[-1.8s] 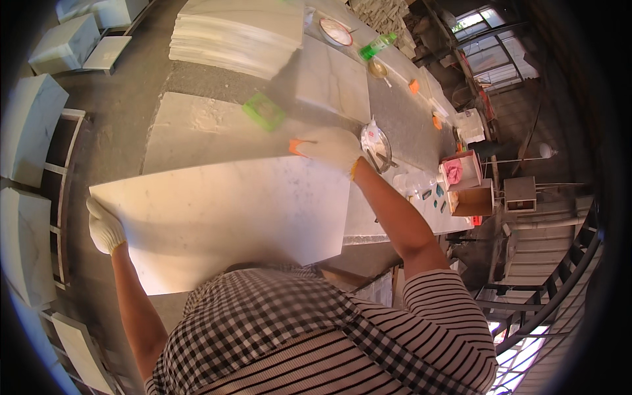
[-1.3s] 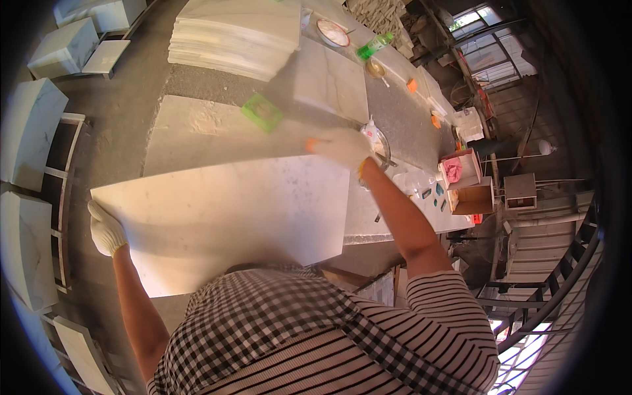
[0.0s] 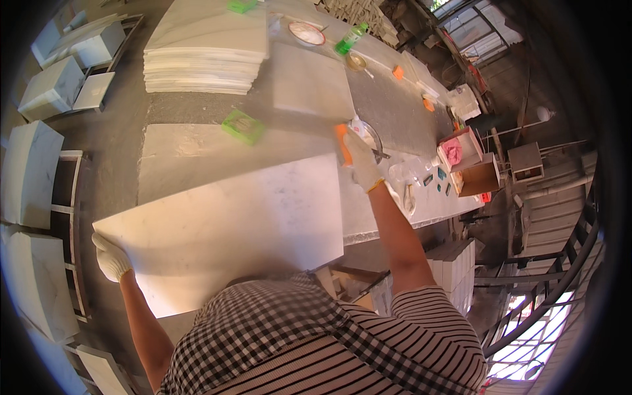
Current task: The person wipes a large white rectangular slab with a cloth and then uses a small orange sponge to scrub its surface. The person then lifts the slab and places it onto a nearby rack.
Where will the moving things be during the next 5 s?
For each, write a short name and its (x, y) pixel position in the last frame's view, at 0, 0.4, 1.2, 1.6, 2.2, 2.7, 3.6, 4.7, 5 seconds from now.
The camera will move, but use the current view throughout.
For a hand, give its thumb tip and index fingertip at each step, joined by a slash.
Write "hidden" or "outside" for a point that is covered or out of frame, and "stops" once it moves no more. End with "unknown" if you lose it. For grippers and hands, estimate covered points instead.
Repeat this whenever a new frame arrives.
large white marble slab: (229, 230) (228, 231) (228, 233) (228, 237) (226, 233) (227, 234) (229, 236) (211, 236) (202, 239)
orange sponge block: (344, 141) (339, 153) (343, 186) (277, 159) (304, 127) (307, 129) (312, 133) stops
green sponge block: (243, 126) (243, 126) (243, 126) (243, 126) (243, 126) (270, 128) (287, 153) (185, 187) (110, 215)
left hand: (94, 232)/(104, 239) (93, 233)/(101, 241) (91, 235)/(101, 244) (91, 234)/(103, 245) (94, 235)/(105, 242) (94, 234)/(105, 239) (94, 234)/(105, 241) (100, 237)/(115, 242) (100, 237)/(117, 242)
right hand: (342, 141)/(343, 130) (342, 156)/(342, 142) (345, 178)/(347, 161) (283, 162)/(277, 161) (292, 124)/(298, 110) (276, 137)/(272, 122) (272, 155)/(270, 155) (197, 194)/(174, 184) (123, 217)/(105, 208)

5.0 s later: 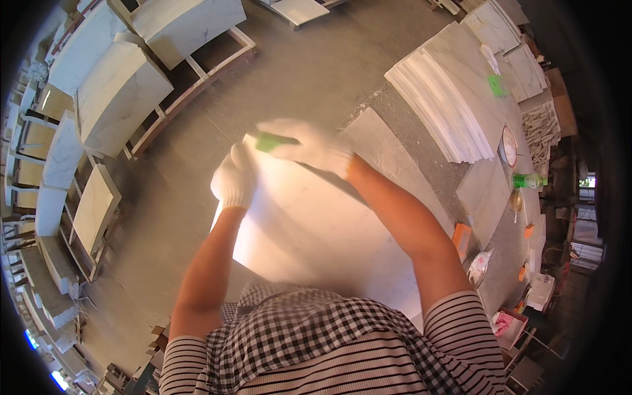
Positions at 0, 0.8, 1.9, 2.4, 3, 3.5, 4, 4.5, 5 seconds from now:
green sponge block: (273, 143) (253, 134) (249, 128) (330, 169) (437, 238) (463, 257) (436, 235) (472, 237) (472, 239)
left hand: (236, 144)/(242, 158) (241, 145)/(249, 159) (240, 143)/(247, 155) (238, 140)/(243, 154) (235, 136)/(235, 147) (232, 134)/(229, 143) (232, 134)/(231, 142) (233, 136)/(234, 146) (229, 139)/(235, 153)
right hand: (283, 157)/(270, 129) (263, 145)/(253, 121) (259, 137)/(260, 117) (341, 170)/(336, 168) (432, 239)/(441, 230) (458, 254)/(468, 247) (429, 238)/(437, 222) (452, 242)/(465, 229) (273, 163)/(294, 127)

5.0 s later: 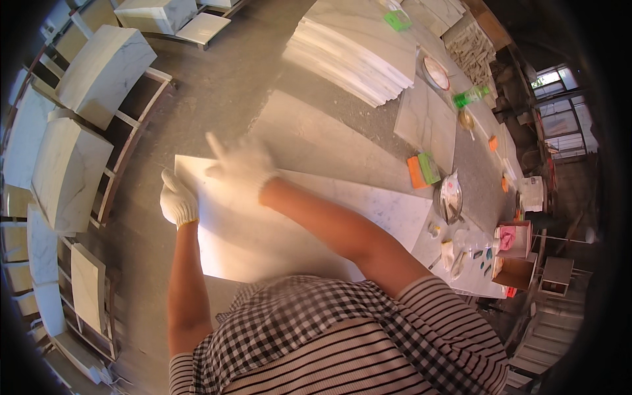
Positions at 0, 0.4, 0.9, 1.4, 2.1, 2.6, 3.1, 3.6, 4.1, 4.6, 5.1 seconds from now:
large white marble slab: (294, 229) (294, 230) (282, 224) (293, 220) (296, 233) (268, 257) (196, 296) (153, 323) (118, 320) (101, 326) (97, 358)
left hand: (167, 169)/(178, 180) (161, 176)/(174, 180) (167, 170)/(180, 178) (169, 174)/(174, 180) (160, 216)/(179, 221) (141, 262)/(159, 257) (128, 310)/(138, 299) (142, 360)/(144, 347) (146, 370)/(147, 358) (156, 389)/(160, 375) outside/(147, 391)
right hand: (209, 174)/(216, 135) (149, 142)/(159, 111) (339, 114)/(347, 121) (430, 201)/(434, 193) (422, 207)/(416, 216) (418, 217)/(409, 214) (323, 232)/(325, 211) (138, 242)/(147, 221) (65, 219)/(73, 209) (42, 248)/(50, 244) (41, 301)/(46, 295)

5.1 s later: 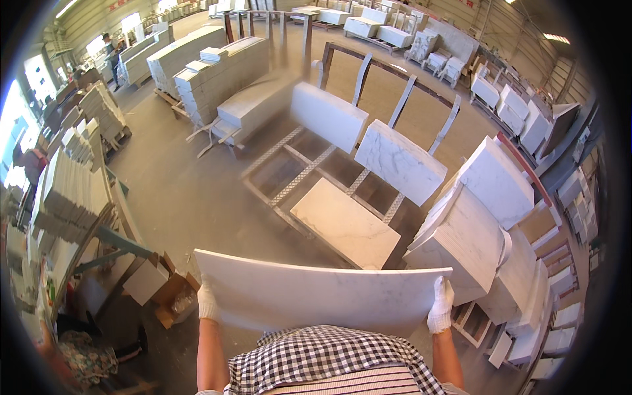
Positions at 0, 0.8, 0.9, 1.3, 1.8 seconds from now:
large white marble slab: (321, 296) (260, 176) (253, 166) (243, 135) (246, 102)
left hand: (201, 274)/(216, 278) (177, 175)/(180, 182) (174, 170)/(177, 177) (184, 136)/(185, 141) (202, 98)/(203, 102)
right hand: (442, 277)/(433, 274) (352, 154)/(349, 162) (343, 142)/(338, 151) (335, 120)/(327, 131) (343, 99)/(348, 111)

